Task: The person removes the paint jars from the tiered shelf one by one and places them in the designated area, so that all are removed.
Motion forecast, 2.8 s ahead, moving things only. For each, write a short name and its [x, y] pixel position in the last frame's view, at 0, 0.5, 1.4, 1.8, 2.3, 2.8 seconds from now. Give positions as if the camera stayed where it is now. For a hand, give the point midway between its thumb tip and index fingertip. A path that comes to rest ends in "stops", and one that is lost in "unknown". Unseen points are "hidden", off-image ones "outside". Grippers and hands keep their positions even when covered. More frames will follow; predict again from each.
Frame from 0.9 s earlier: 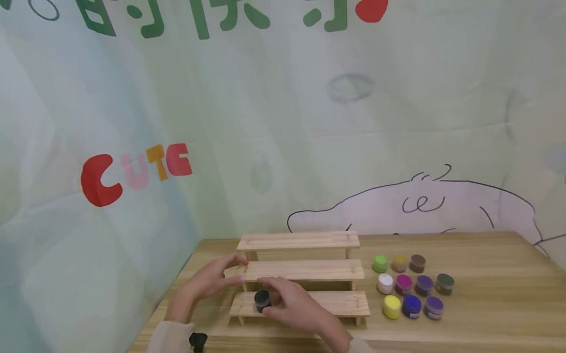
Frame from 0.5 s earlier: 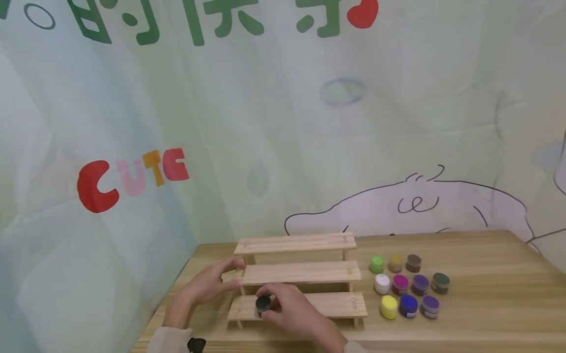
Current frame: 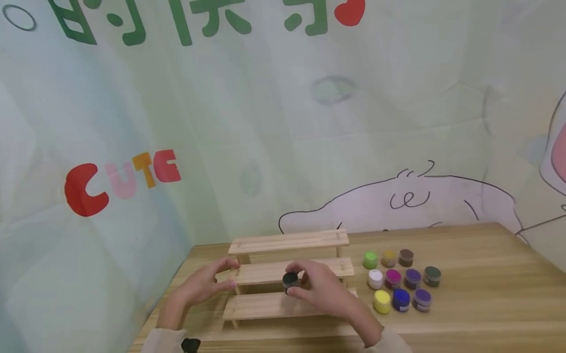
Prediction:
black paint jar: [290, 282] [358, 267] [440, 285] [442, 294] stops
right hand: [276, 279] [341, 265] [422, 285] [427, 292] [423, 286] [421, 263]

